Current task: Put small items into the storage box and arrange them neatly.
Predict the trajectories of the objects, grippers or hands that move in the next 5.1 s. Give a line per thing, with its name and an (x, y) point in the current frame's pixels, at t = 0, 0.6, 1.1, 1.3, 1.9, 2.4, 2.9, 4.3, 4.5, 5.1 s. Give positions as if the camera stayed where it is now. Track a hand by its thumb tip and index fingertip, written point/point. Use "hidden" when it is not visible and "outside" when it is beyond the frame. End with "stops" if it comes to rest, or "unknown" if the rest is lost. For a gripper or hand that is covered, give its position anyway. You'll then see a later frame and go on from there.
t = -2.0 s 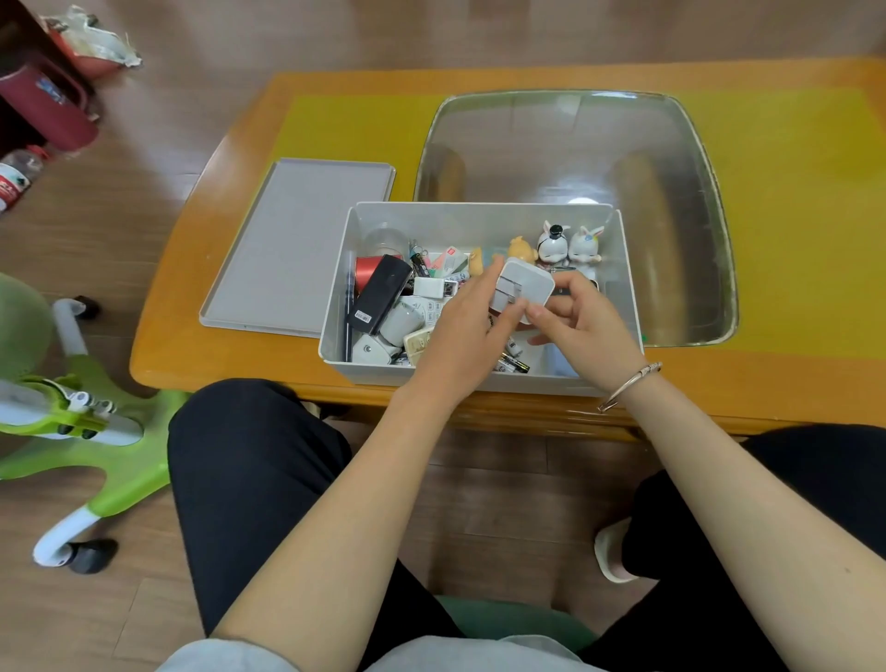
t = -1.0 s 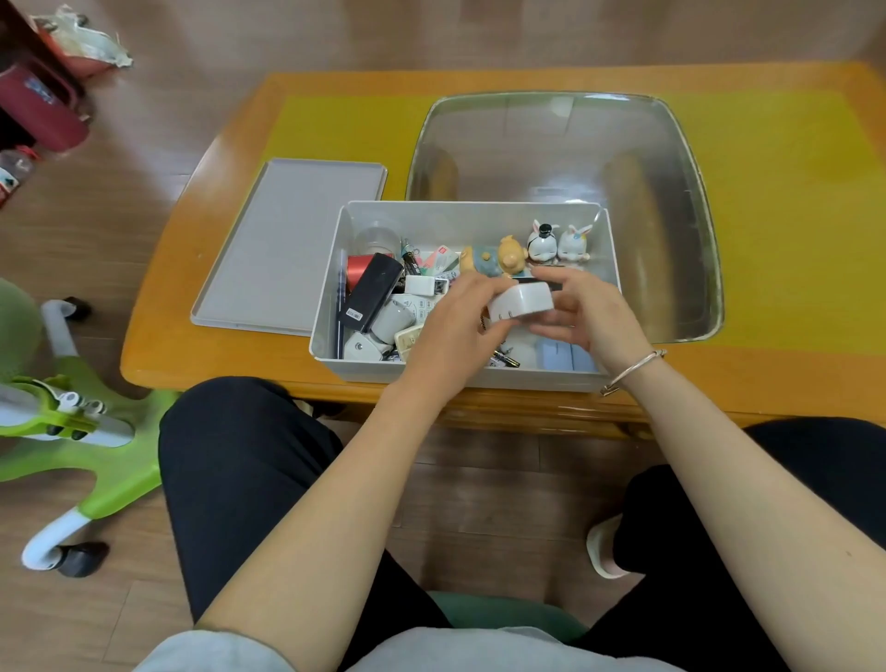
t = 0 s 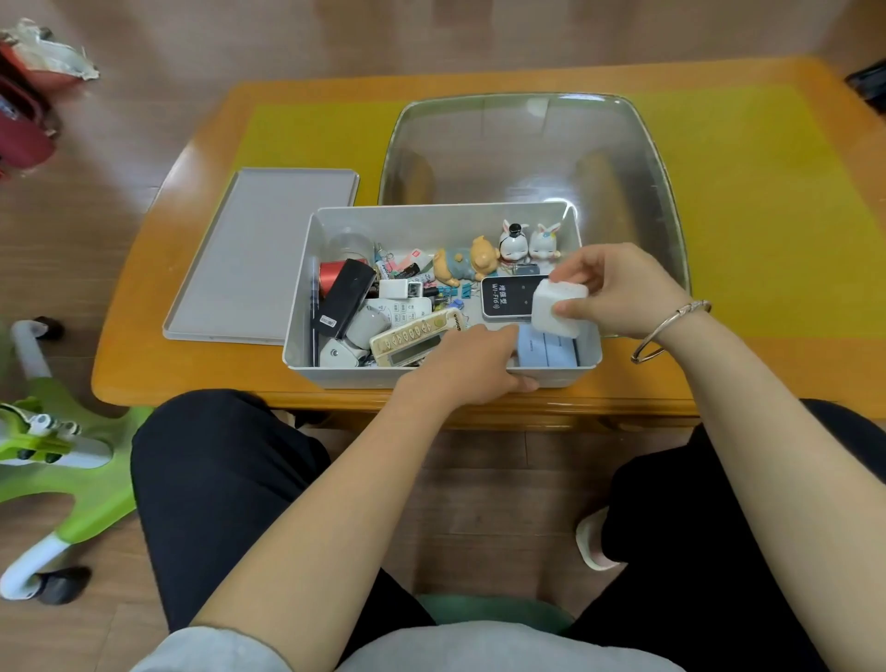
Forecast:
white square charger: (558, 308) (551, 347) (560, 346) (562, 346) (561, 347) (559, 348) (526, 342) stops
black rectangular device: (343, 296) (343, 296) (343, 296) (343, 296) (343, 296) (343, 296) (343, 296) (354, 294) (344, 285) (321, 270)
small white box with blue dotted face: (395, 290) (395, 290) (395, 290) (395, 290) (395, 290) (395, 290) (395, 290) (395, 287) (403, 283) (402, 273)
left hand: (535, 378)/(519, 337) (535, 377)/(525, 325) (535, 370)/(531, 332) (532, 368)/(533, 347) (531, 369)/(532, 335) (530, 368)/(531, 330) (517, 360)/(501, 321) (349, 323)/(323, 293) (341, 306)/(315, 287) (324, 290)/(293, 270)
right hand: (551, 308)/(549, 280) (568, 318)/(532, 321) (565, 307)/(534, 323) (563, 307)/(525, 319) (568, 310)/(532, 323) (570, 310)/(534, 311) (543, 278)/(525, 273) (394, 291)/(402, 277) (411, 281)/(414, 273) (419, 263)/(417, 261)

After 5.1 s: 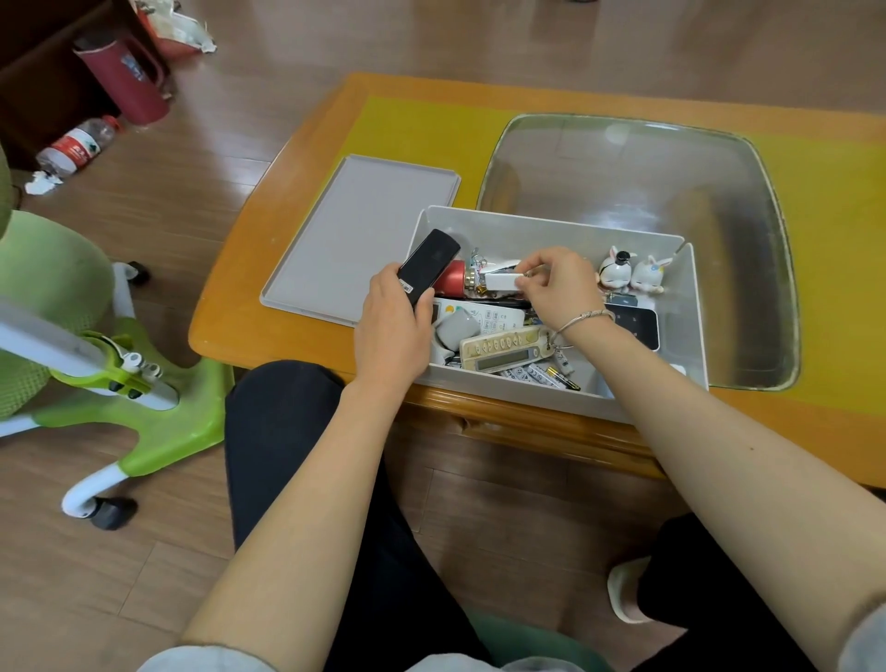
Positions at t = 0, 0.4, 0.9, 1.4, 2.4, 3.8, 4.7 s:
black rectangular device: (426, 266) (425, 263) (414, 257) (411, 257) (454, 338) stops
small white box with blue dotted face: (503, 281) (496, 278) (496, 278) (496, 278) (496, 278) (449, 226) (420, 250)
cream oblong plastic gadget: (504, 349) (504, 349) (508, 332) (520, 247) (528, 247) (582, 254) (508, 263)
left hand: (427, 286)/(400, 261) (425, 285)/(399, 260) (415, 282)/(387, 260) (411, 282)/(385, 264) (459, 305)/(441, 273) (451, 226)/(439, 216) (415, 263)/(413, 242)
right hand: (519, 275)/(518, 272) (537, 304)/(531, 296) (526, 342)/(530, 332) (541, 266)/(543, 267) (557, 265)/(548, 263) (605, 266)/(597, 271) (536, 286)/(528, 272)

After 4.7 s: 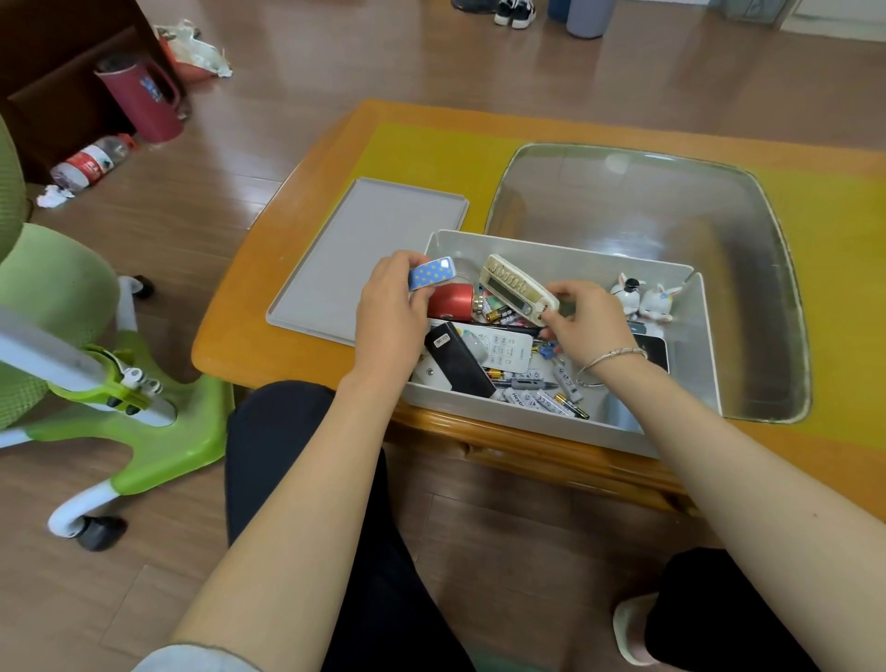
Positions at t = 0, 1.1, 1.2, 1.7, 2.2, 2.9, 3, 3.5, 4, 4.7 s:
black rectangular device: (458, 360) (458, 360) (458, 360) (456, 352) (513, 296) (548, 310) (543, 311) (471, 361) stops
small white box with blue dotted face: (431, 273) (506, 296) (500, 296) (507, 298) stops
cream oblong plastic gadget: (518, 288) (540, 278) stops
grey and white handheld device: (472, 345) (472, 345) (472, 345) (472, 345) (472, 345) (472, 323) (459, 302) (414, 280) (457, 282) (581, 316)
left hand: (425, 286)/(424, 265) (411, 322)/(411, 275) (409, 323)/(409, 277) (406, 306)/(408, 272) (417, 305)/(415, 271) (485, 327)/(470, 296) (474, 304)/(453, 273) (410, 269)/(386, 248) (439, 270)/(427, 242) (440, 279)/(438, 254)
right hand: (545, 312)/(537, 297) (502, 294)/(512, 283) (504, 291)/(514, 278) (458, 384)/(477, 338) (520, 321)/(522, 306) (558, 328)/(555, 312) (553, 328)/(549, 313) (488, 359)/(479, 349) (517, 323)/(518, 287) (561, 346)/(565, 334)

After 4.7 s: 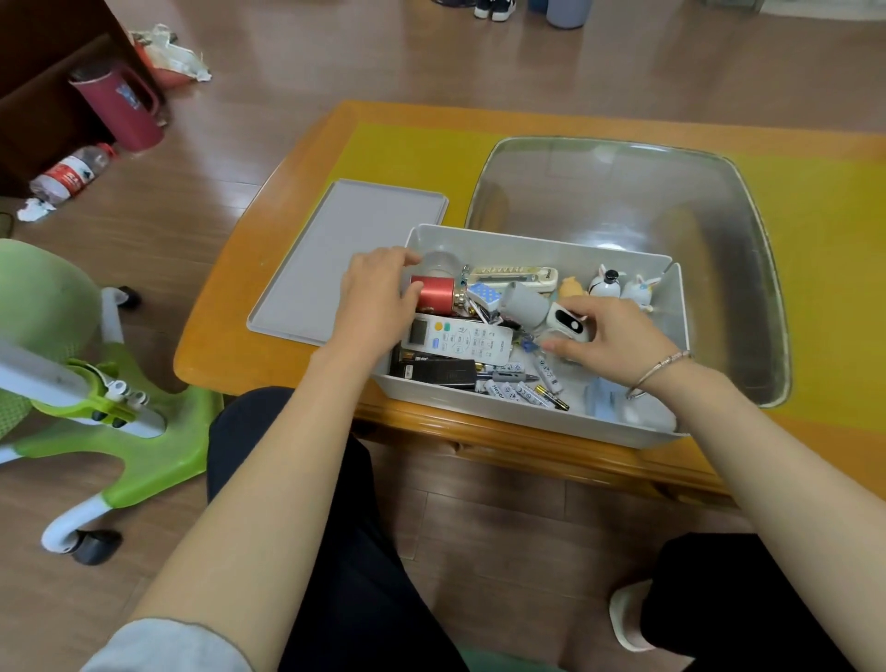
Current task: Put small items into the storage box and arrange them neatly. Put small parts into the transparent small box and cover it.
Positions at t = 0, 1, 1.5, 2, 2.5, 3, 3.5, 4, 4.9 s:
small white box with blue dotted face: (485, 295) (504, 310) (547, 371) stops
cream oblong plastic gadget: (512, 277) (512, 277) (512, 277) (488, 274) (504, 306) (542, 346) stops
grey and white handheld device: (543, 313) (553, 394) stops
red cylindrical bottle: (433, 295) (430, 298) (432, 331) (472, 373) stops
small transparent round box: (439, 267) (439, 267) (439, 267) (439, 267) (439, 267) (439, 267) (439, 267) (448, 282) (413, 241)
bunch of colorful binder clips: hidden hidden hidden hidden hidden (489, 299) (480, 301) (477, 300) (466, 301)
grey storage box: (537, 333) (537, 333) (537, 333) (537, 333) (539, 331) (559, 334) stops
left hand: (417, 279)/(414, 254) (428, 316)/(420, 273) (427, 352)/(435, 303) (411, 308)/(417, 260) (426, 319)/(402, 252) (435, 323)/(407, 263) (445, 324)/(413, 266) (430, 299)/(448, 258) (428, 264)/(409, 228)
right hand: (539, 342)/(543, 328) (503, 309)/(495, 299) (507, 291)/(507, 291) (513, 285)/(523, 271) (522, 316)/(524, 316) (517, 305)/(515, 312) (476, 315)/(474, 278) (479, 310)/(471, 291) (466, 305)/(462, 294)

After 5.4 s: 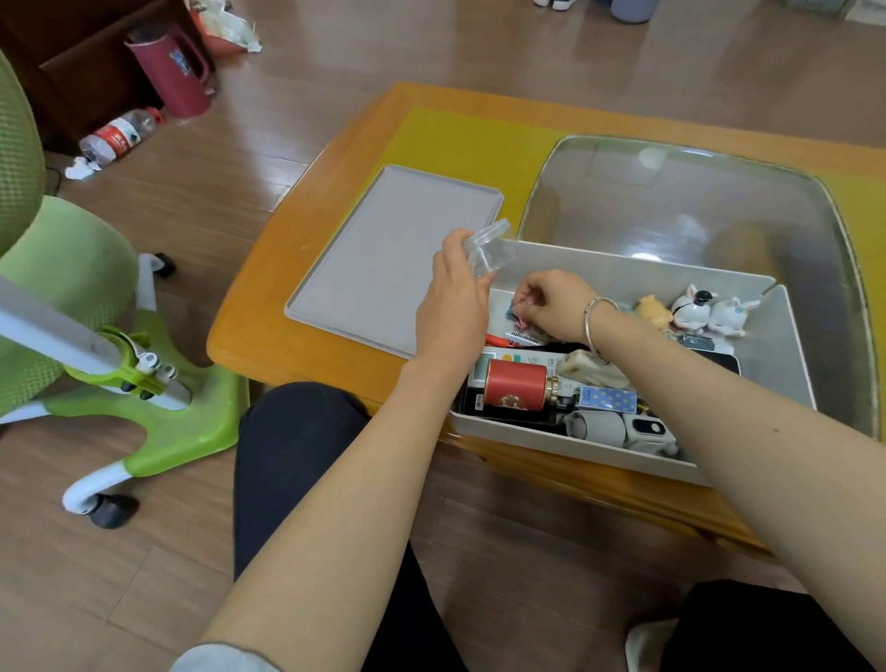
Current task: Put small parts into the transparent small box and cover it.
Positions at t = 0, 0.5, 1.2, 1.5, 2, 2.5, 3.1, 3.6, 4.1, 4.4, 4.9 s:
red cylindrical bottle: (515, 385) (515, 385) (515, 385) (515, 385) (515, 385) (515, 385) (515, 385) (515, 385) (515, 385) (517, 387) (593, 285)
small transparent round box: (489, 247) (484, 248) (507, 258) (547, 275) (640, 320) (644, 339) (678, 346) (626, 330) (527, 305) (509, 305) (475, 301)
transparent round lid: (487, 233) (483, 232) (502, 238) (531, 251) (617, 300) (613, 313) (630, 317) (684, 307) (714, 339) (704, 355) hidden
bunch of colorful binder clips: (519, 316) (523, 324) (623, 323) (624, 349) (630, 355) stops
left hand: (487, 270)/(467, 232) (487, 267)/(463, 233) (484, 281)/(478, 234) (509, 282)/(508, 237) (576, 317)/(603, 266) (606, 353)/(591, 281) (623, 361)/(600, 286) (589, 336)/(559, 287) (513, 307)/(464, 262) (495, 308)/(450, 262) (480, 307)/(430, 267)
right hand: (516, 309)/(519, 312) (534, 323)/(530, 323) (625, 319)/(625, 318) (634, 353)/(636, 351) (584, 310)/(587, 275) (598, 287)/(595, 297) (633, 276)/(602, 300) (635, 324)/(659, 274) (670, 349)/(691, 322) (548, 382)/(550, 352) (565, 293)/(576, 257)

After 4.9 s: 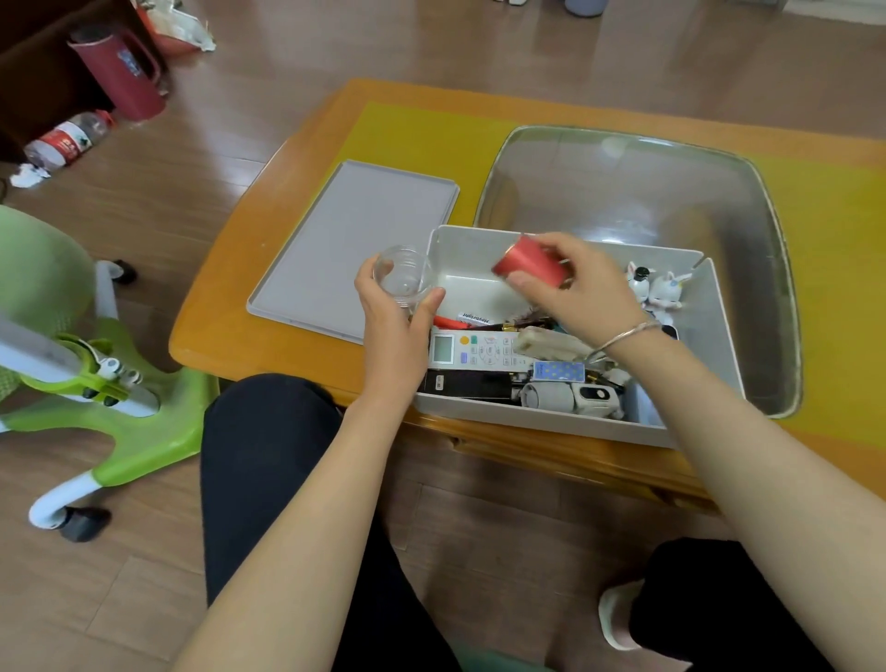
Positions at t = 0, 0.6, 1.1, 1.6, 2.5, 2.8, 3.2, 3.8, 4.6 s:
cream oblong plastic gadget: (556, 345) (556, 345) (556, 345) (556, 345) (556, 345) (556, 345) (556, 345) (556, 345) (591, 348)
red cylindrical bottle: (530, 263) (640, 313) (654, 306) stops
small transparent round box: (403, 274) (418, 278) (421, 278) (416, 276) (415, 274) (427, 277) (464, 292) (519, 300) (486, 258)
white remote control: (480, 349) (480, 349) (481, 349) (482, 347) (501, 353) stops
black pen: hidden hidden (481, 311) (481, 311) (481, 311) (487, 309) (510, 292) (552, 329) (552, 329)
pink binder clip: hidden hidden hidden hidden hidden hidden (527, 273) (578, 271) (494, 268)
left hand: (433, 292)/(384, 256) (444, 296)/(398, 249) (447, 296)/(399, 250) (442, 294)/(391, 250) (439, 294)/(390, 251) (455, 301)/(407, 249) (484, 317)/(445, 260) (543, 334)/(526, 275) (515, 275)/(477, 238)
right hand: (509, 273)/(519, 239) (607, 307)/(613, 281) (495, 336)/(511, 336) (502, 366)/(509, 335) (561, 284)/(552, 284) (523, 310)/(528, 306) (539, 271)/(539, 274) (584, 275)/(588, 279) (576, 329)/(578, 313)

